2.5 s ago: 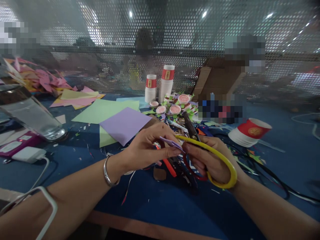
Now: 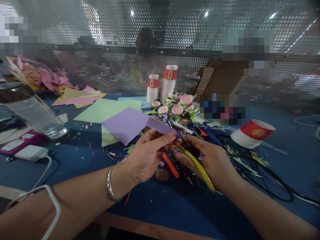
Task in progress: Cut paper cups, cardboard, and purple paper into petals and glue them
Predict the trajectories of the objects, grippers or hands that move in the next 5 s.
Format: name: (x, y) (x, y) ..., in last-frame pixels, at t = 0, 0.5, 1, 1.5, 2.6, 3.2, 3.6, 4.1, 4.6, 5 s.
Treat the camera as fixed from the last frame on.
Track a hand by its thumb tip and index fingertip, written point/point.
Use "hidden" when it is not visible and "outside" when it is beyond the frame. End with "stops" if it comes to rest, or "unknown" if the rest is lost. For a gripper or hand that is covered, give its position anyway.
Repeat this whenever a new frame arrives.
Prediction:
yellow and red scissors: (189, 151) (189, 151) (191, 152) (191, 152) (203, 147) (203, 148) (197, 148) (197, 154) (196, 158) (197, 159)
small purple paper strip: (162, 128) (162, 128) (163, 128) (162, 128) (183, 156) (181, 158) (176, 148) (172, 144) (182, 153) (185, 156)
left hand: (177, 133)/(175, 133) (176, 133)/(174, 132) (176, 134)/(175, 132) (175, 133)/(174, 133) (183, 176)/(185, 170) (190, 152)/(178, 153) (182, 137)/(170, 142) (176, 134)/(167, 138) (190, 146)/(174, 148) (191, 146)/(173, 148)
right hand: (174, 153)/(178, 148) (174, 154)/(179, 149) (175, 154)/(185, 157) (177, 153)/(189, 163) (181, 151)/(191, 153) (181, 149)/(190, 151) (182, 155)/(181, 147) (181, 169)/(176, 154) (176, 166)/(172, 148) (179, 158)/(181, 161)

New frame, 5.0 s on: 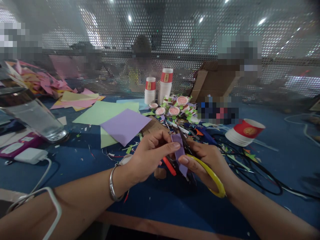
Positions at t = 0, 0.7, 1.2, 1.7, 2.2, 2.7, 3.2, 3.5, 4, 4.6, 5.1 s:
small purple paper strip: (180, 153) (175, 152) (172, 150) (167, 148) (167, 143) (168, 139) (170, 139) (170, 138) (169, 135) stops
left hand: (186, 143)/(170, 146) (181, 142)/(168, 144) (178, 142)/(168, 144) (175, 141)/(167, 140) (176, 140)/(168, 137) (175, 137)/(168, 137) (176, 139)/(168, 140) (176, 138)/(168, 139) (173, 138)/(171, 138) (171, 140)/(169, 139) (170, 140)/(167, 141)
right hand: (175, 155)/(177, 159) (176, 157)/(181, 161) (176, 157)/(185, 163) (176, 156)/(186, 164) (176, 155)/(181, 160) (175, 157)/(184, 159) (176, 155)/(184, 159) (176, 154)/(187, 160) stops

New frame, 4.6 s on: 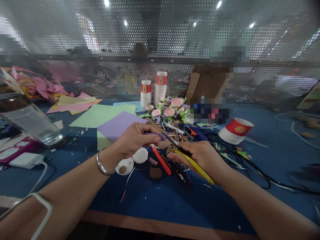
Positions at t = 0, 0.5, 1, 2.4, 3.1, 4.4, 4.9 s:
yellow and red scissors: (183, 151) (183, 152) (182, 153) (185, 150) (192, 167) (184, 173) (184, 173)
small purple paper strip: (161, 136) (161, 137) (161, 137) hidden (177, 167) (172, 155) (170, 155)
left hand: (164, 140)/(162, 140) (163, 140)/(161, 141) (162, 141)/(160, 142) (165, 139)/(163, 140) (189, 165)/(175, 162) unknown
right hand: (168, 156)/(180, 159) (168, 153)/(181, 158) (167, 154)/(180, 156) (174, 149)/(184, 150) (178, 162)/(181, 159) (173, 147)/(180, 152) (174, 148)/(178, 152)

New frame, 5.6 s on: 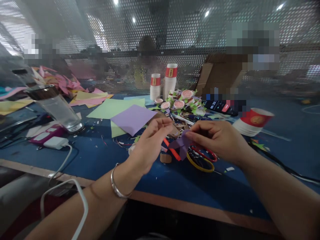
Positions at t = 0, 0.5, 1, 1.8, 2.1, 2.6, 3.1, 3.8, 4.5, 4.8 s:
small purple paper strip: (182, 144) (179, 149) (174, 151) (177, 147) (174, 149) (178, 147) (179, 146) (177, 148) (166, 138) (163, 135)
left hand: (173, 126)/(175, 125) (182, 138)/(176, 142) (183, 137)/(179, 146) (182, 148)/(184, 153) (179, 144)/(183, 154) (180, 149)/(176, 152) (178, 149)/(174, 150) (180, 151)/(171, 145) (168, 137)/(167, 136) (164, 134)/(164, 133)
right hand: (183, 135)/(188, 141) (180, 139)/(186, 141) (176, 142)/(192, 146) (178, 143)/(188, 148) (179, 144)/(190, 148) (179, 144)/(189, 148) (177, 146)/(187, 152) (177, 145)/(187, 150) (180, 139)/(181, 144) (173, 149)/(175, 151)

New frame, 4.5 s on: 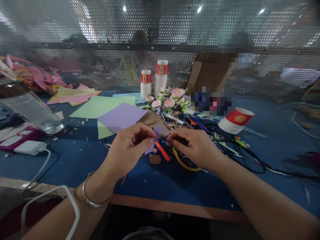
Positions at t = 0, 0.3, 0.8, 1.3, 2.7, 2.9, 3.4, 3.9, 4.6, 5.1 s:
small purple paper strip: (154, 140) (151, 138) (152, 140) (155, 174) (170, 179) (170, 177) (172, 173) (174, 171) (173, 169) (172, 168)
orange-red pen: (162, 151) (162, 151) (160, 148) (161, 152) (177, 144) (177, 145) (191, 150) (212, 176) (203, 176) (204, 175)
left hand: (156, 139)/(155, 138) (152, 136)/(152, 136) (152, 138)/(154, 136) (152, 171)/(161, 170) (165, 180)/(175, 177) (162, 184)/(166, 174) (170, 202)/(177, 179) (167, 200)/(177, 172) (178, 223)/(184, 187) (182, 221)/(182, 181)
right hand: (169, 140)/(170, 145) (163, 149)/(164, 151) (162, 150)/(159, 150) (167, 157)/(165, 161) (174, 145)/(171, 145) (174, 146)/(172, 145) (192, 149)/(191, 151) (215, 176)/(212, 175) (207, 181)/(204, 179) (211, 180)/(208, 177)

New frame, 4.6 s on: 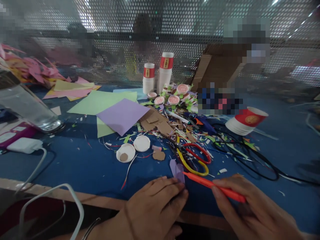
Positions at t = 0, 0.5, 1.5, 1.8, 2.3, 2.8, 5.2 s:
orange-red pen: (215, 187) (217, 186) (200, 176) (199, 177) (197, 177) (198, 177) hidden
left hand: (183, 233)/(189, 193) (186, 229)/(187, 187) (188, 227)/(187, 187) (182, 210)/(187, 187) (183, 214)/(186, 188) (182, 214)/(186, 188) (181, 210)/(186, 188)
right hand: (217, 189)/(214, 187) (222, 188)/(218, 185) (203, 182)/(197, 172) (200, 182)/(194, 173) (199, 184)/(193, 174) (201, 185)/(196, 173) unknown

